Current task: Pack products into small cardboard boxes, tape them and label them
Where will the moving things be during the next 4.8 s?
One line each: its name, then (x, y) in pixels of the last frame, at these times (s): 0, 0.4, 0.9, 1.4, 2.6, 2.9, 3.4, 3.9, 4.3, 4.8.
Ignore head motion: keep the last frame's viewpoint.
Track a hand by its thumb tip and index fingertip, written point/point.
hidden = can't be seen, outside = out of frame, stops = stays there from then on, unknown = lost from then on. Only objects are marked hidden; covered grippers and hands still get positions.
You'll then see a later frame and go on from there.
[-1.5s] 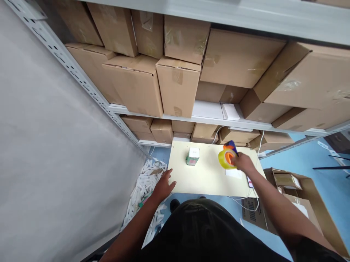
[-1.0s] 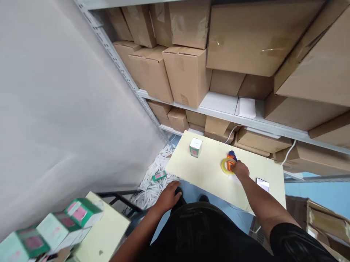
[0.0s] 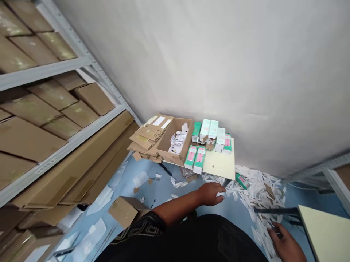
small cardboard box with white labels: (155, 129) (155, 129) (156, 125) (155, 127) (150, 131) (166, 139) (231, 163) (348, 223) outside outside
left hand: (223, 199)/(227, 193) (170, 160)/(174, 161) (156, 141)/(151, 133) (153, 141)/(153, 137) (141, 148)/(145, 142) (149, 138)/(154, 136) (209, 154)/(213, 149) (309, 191)/(303, 191) outside outside

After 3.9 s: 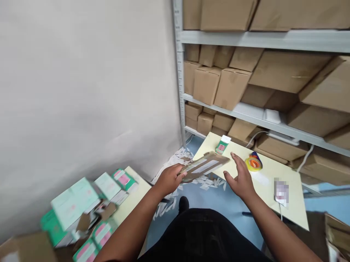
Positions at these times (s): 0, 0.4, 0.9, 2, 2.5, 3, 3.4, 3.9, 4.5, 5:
tape dispenser with yellow roll: (253, 162) (253, 162) (253, 162) (253, 162) (253, 162) (253, 162) (253, 162) (252, 161) (261, 166) (238, 165)
small cardboard box with white labels: (204, 167) (227, 161) (248, 160) (247, 160) (244, 161) (245, 162) (239, 164) (238, 164) (237, 163) (234, 160)
left hand: (185, 173)/(185, 174) (211, 154)/(213, 150) (231, 154)/(226, 145) (238, 151)/(236, 149) (236, 150)/(234, 151) (234, 152)/(236, 152) (232, 156)/(234, 155) (231, 161)/(234, 162) (231, 171)/(232, 166) (230, 150)/(232, 156)
right hand: (226, 171)/(230, 155) (244, 168)/(245, 166) (265, 174)/(267, 170) (257, 174)/(260, 167) (253, 170)/(261, 169) (252, 170)/(257, 168) (249, 171)/(252, 170) (255, 162)/(260, 163) (267, 163)/(271, 161) (246, 167)/(246, 156)

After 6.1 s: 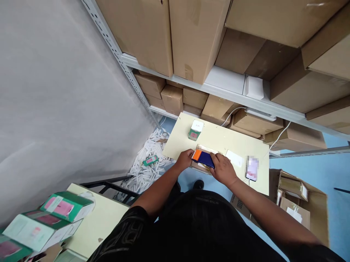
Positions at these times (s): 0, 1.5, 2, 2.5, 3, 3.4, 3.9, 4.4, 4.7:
tape dispenser with yellow roll: (203, 158) (209, 159) (214, 164) (215, 169) (216, 169) (210, 165) (235, 172) (258, 180) (241, 178)
small cardboard box with white labels: (204, 162) (206, 164) (210, 164) (212, 165) (216, 165) (213, 163) (217, 165) (220, 165) (221, 165)
left hand: (195, 155)/(195, 157) (191, 151)/(192, 153) (195, 159)/(195, 162) (200, 162)/(201, 165) (205, 183)/(209, 159) (202, 174)/(207, 155) stops
right hand: (211, 166)/(210, 153) (214, 166)/(218, 159) (219, 172)/(220, 162) (221, 176)/(223, 167) (221, 176)/(222, 168) (215, 173)/(215, 163) (237, 179)/(239, 170) (261, 186)/(261, 177) (236, 179)/(237, 174)

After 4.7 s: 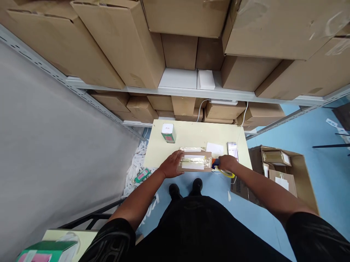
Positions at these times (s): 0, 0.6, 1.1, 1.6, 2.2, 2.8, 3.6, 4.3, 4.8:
tape dispenser with yellow roll: (221, 167) (231, 176) (233, 171) (223, 143) (216, 138) stops
small cardboard box with white labels: (196, 161) (195, 163) (191, 169) (189, 169) (196, 160) (194, 153) (194, 155) (196, 161) (189, 184)
left hand: (183, 174)/(185, 154) (183, 177)/(185, 156) (179, 181)/(177, 157) (176, 181)/(176, 158) (183, 178)/(180, 158) (178, 174)/(182, 163) unknown
right hand: (217, 169)/(219, 163) (233, 177)/(232, 170) (236, 175)/(231, 170) (226, 145)/(226, 147) (220, 139)/(222, 143) (208, 160)/(205, 158) (215, 157)/(209, 156) (207, 160)/(209, 156) (201, 168)/(201, 162)

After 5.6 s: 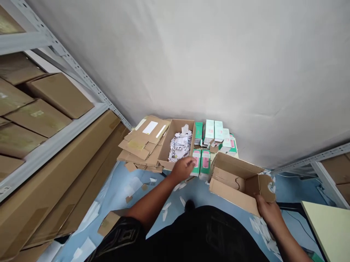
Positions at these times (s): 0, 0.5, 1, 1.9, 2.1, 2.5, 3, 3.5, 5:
small cardboard box with white labels: (240, 183) (224, 177) (222, 174) (217, 174) (226, 179) (277, 211) outside hidden outside
crumpled white packing paper: hidden hidden (181, 137) (217, 171) (229, 181) (271, 206) outside hidden hidden
left hand: (194, 161)/(197, 162) (181, 148)/(181, 144) (173, 136)/(175, 135) (203, 160)/(209, 163) (214, 168)/(215, 172) (270, 196)/(275, 192) outside outside outside
right hand: (255, 192)/(254, 191) (237, 183)/(238, 187) (235, 178)/(236, 181) (234, 182)/(233, 184) (243, 193)/(239, 196) (299, 237)/(290, 234) outside unknown

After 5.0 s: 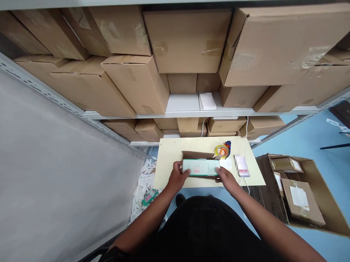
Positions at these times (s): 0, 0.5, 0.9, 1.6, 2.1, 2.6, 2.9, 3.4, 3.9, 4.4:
small cardboard box with white labels: (200, 162) (200, 162) (197, 168) (203, 174) (195, 234) outside hidden hidden hidden hidden
green and pink product carton: (201, 168) (197, 168) (197, 169) (201, 172) (191, 214) outside outside outside outside hidden
crumpled white packing paper: hidden (200, 161) (200, 161) (198, 164) (183, 203) outside outside outside outside outside
left hand: (189, 169)/(183, 165) (185, 171)/(184, 163) (180, 170)/(171, 161) (188, 180)/(187, 177) (180, 249)/(176, 234) outside unknown
right hand: (216, 168)/(213, 169) (209, 169)/(211, 170) (216, 173)/(221, 177) (215, 173)/(216, 169) (206, 198)/(206, 195) outside outside outside outside outside

